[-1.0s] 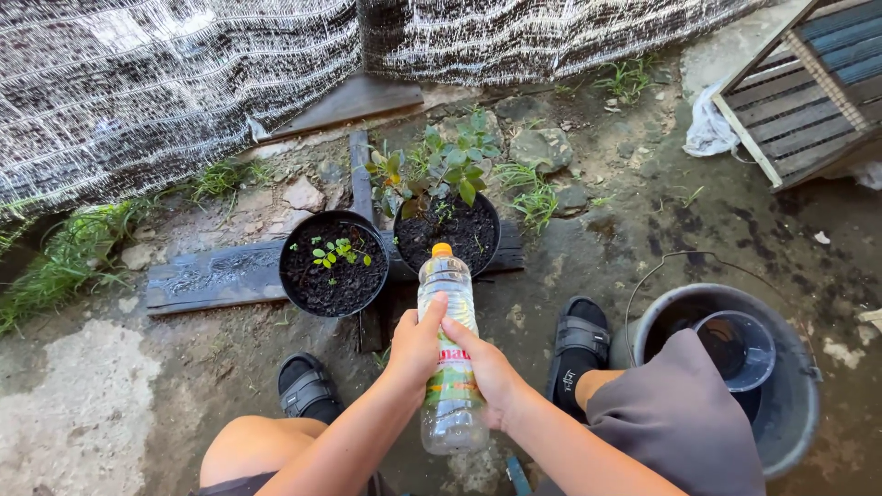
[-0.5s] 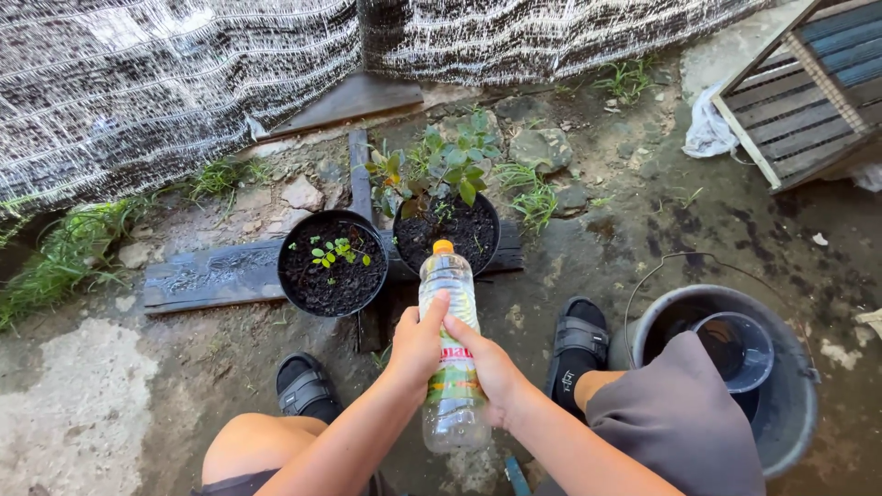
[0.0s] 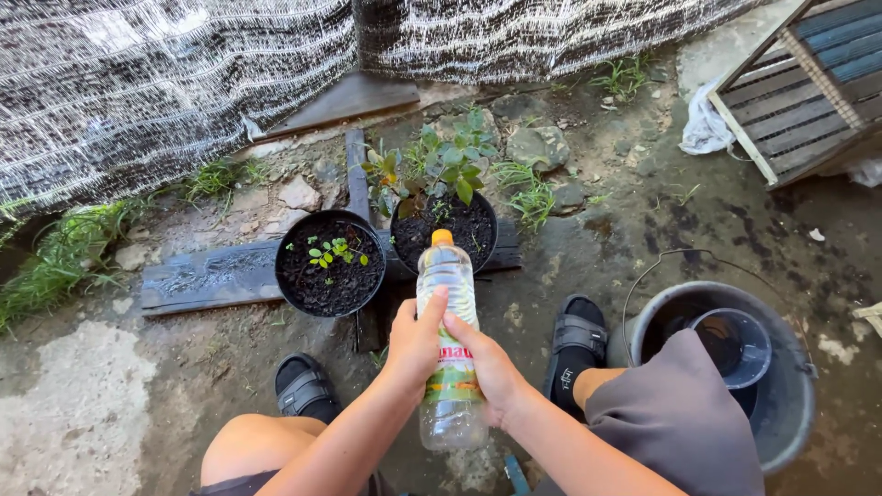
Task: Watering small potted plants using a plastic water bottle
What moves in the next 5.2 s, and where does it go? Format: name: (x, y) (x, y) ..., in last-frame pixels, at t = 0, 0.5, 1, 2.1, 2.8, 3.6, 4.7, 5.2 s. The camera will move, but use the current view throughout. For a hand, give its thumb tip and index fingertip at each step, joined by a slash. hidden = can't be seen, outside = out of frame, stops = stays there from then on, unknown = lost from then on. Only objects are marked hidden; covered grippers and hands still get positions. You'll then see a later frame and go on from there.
right hand: (446, 317)/(422, 328) (447, 317)/(425, 323) (452, 316)/(431, 320) (453, 313)/(436, 311) (447, 314)/(427, 320) (454, 315)/(437, 310) (449, 314)/(431, 316) (450, 315)/(432, 321)

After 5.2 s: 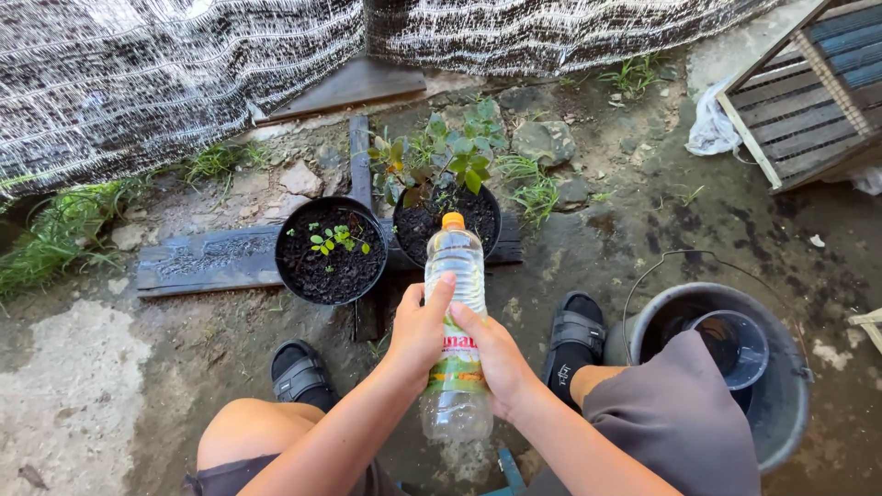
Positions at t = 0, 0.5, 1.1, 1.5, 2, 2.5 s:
clear plastic water bottle with orange cap: (456, 328) (458, 327) (462, 333) (454, 333) (428, 347) (421, 347)
left hand: (450, 278)/(450, 294) (455, 277)/(455, 294) (460, 281)/(460, 298) (448, 283)/(450, 299) (416, 296)/(422, 314) (410, 295)/(415, 314)
right hand: (454, 308)/(435, 313) (458, 307)/(438, 306) (462, 310)/(440, 313) (451, 311)/(430, 315) (423, 324)/(406, 329) (417, 324)/(399, 331)

